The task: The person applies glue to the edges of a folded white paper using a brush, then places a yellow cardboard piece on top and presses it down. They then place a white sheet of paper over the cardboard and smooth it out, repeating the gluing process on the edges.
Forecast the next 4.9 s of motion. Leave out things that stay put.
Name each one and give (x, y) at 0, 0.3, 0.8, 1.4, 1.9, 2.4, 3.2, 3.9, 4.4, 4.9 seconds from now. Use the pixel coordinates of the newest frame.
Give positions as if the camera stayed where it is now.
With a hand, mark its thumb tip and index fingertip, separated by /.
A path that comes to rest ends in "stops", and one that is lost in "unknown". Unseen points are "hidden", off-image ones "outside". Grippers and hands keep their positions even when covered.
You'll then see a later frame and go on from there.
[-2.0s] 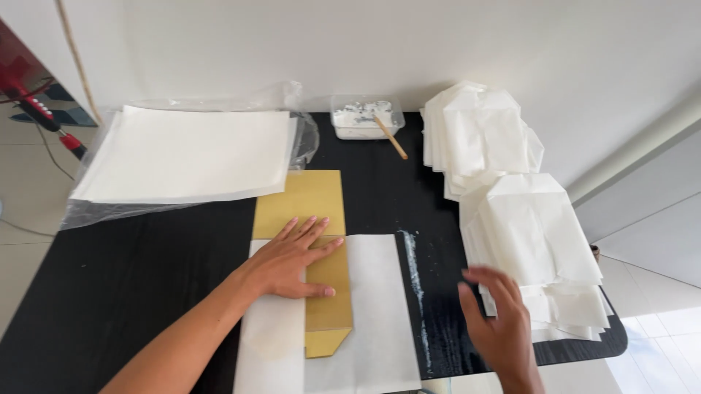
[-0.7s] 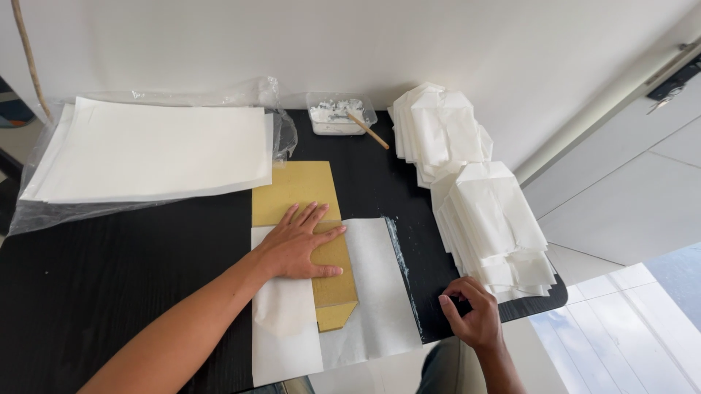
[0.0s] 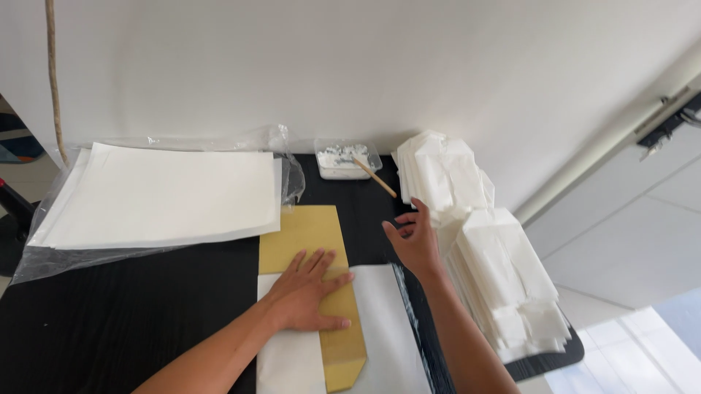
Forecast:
wooden-handled glue brush: (375, 177) (376, 165) (415, 177) (503, 357) (473, 345) (454, 334) (451, 327) (489, 353) (457, 336) (469, 346)
left hand: (351, 325)/(354, 274) (352, 319)/(353, 272) (352, 317)/(353, 272) (356, 320)/(354, 273) (373, 308)/(383, 276) stops
right hand: (388, 225)/(413, 201) (383, 172)/(380, 167) (453, 182)/(439, 184) outside/(536, 390) (503, 385)/(493, 366) (481, 367)/(470, 348) (482, 357)/(464, 341) (514, 386)/(511, 369) (475, 375)/(470, 356) (489, 384)/(485, 369)

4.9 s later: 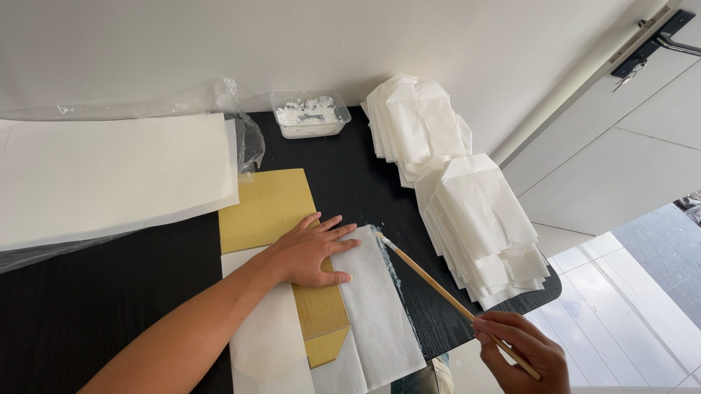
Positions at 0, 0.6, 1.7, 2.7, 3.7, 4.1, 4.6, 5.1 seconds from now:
wooden-handled glue brush: (456, 304) (464, 310) (475, 323) (448, 296) (478, 346) (500, 393) (520, 338) (540, 278)
right hand: (478, 340)/(473, 326) (488, 341)/(482, 331) (506, 356)/(497, 344) (471, 329)/(467, 323) (510, 381)/(502, 381) outside unknown

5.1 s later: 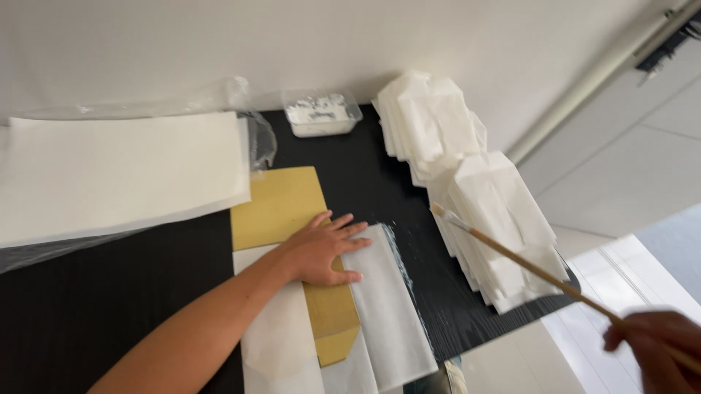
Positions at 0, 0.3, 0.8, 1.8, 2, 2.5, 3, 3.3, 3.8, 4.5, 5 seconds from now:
wooden-handled glue brush: (553, 281) (435, 127) (382, 108) (369, 111) (360, 117) (370, 111) (395, 90) (497, 121) (548, 380) (520, 378) (507, 370)
left hand: (362, 278)/(372, 240) (358, 280)/(371, 242) (349, 271)/(372, 245) (348, 272)/(372, 248) (350, 266)/(372, 247) (349, 271)/(373, 247) (347, 274)/(370, 252) (359, 282)/(375, 246) stops
right hand: (632, 329)/(611, 342) (455, 130)/(454, 129) (386, 109)/(383, 108) (374, 114)/(371, 111) (368, 119)/(363, 116) (381, 110)/(375, 110) (429, 96)/(420, 92) (555, 131)/(537, 125) outside/(571, 387) outside/(535, 384) outside/(519, 377)

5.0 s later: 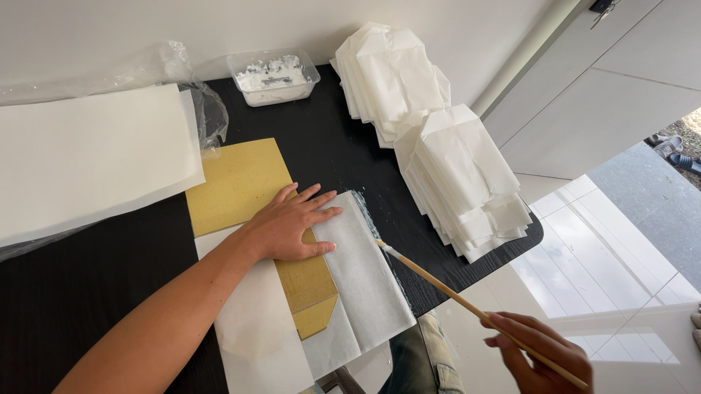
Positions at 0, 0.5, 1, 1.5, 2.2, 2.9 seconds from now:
wooden-handled glue brush: (479, 313) (464, 311) (493, 347) (521, 386) (509, 362) (538, 388)
right hand: (499, 337)/(489, 317) (485, 337)/(474, 314) (516, 373)/(499, 354) outside (544, 374)/(527, 364) outside

